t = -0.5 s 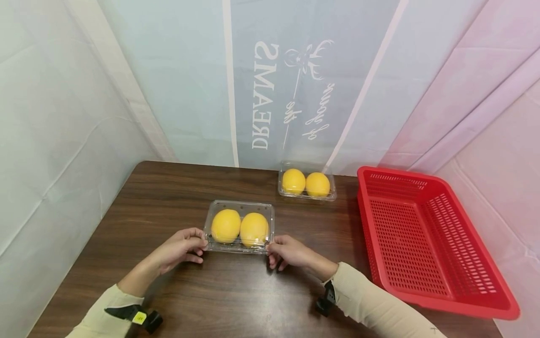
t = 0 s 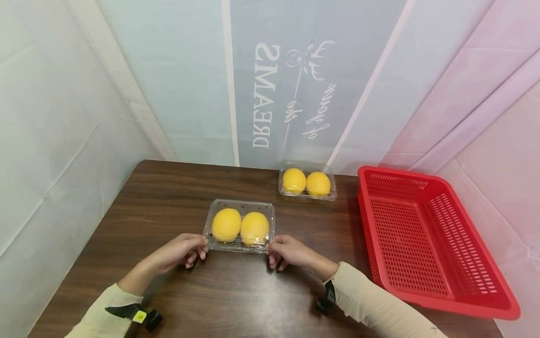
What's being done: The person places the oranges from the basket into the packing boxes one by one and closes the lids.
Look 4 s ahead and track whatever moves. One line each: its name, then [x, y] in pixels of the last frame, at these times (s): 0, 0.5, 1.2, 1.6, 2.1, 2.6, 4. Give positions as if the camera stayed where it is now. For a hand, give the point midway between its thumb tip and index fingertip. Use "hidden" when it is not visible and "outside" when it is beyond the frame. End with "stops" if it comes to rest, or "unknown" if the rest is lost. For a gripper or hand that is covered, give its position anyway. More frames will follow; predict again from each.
orange: [255, 229] [255, 229] [255, 229] [254, 227] [255, 220] [255, 208] hidden
clear plastic clamshell box: [240, 225] [239, 223] [240, 224] [239, 224] [241, 218] [241, 206] hidden
left hand: [208, 250] [207, 248] [207, 248] [208, 248] [212, 241] [216, 226] unknown
right hand: [271, 255] [270, 253] [270, 253] [270, 252] [271, 242] [270, 228] unknown

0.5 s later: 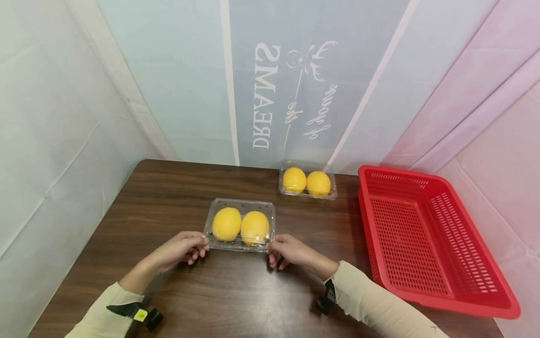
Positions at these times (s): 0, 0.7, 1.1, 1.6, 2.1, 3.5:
orange: [255, 228] [255, 228] [255, 228] [256, 221] [256, 209] hidden
clear plastic clamshell box: [240, 224] [241, 226] [240, 225] [242, 219] [242, 207] hidden
left hand: [208, 249] [209, 250] [209, 250] [214, 242] [217, 227] unknown
right hand: [272, 255] [271, 255] [272, 253] [272, 243] [271, 229] unknown

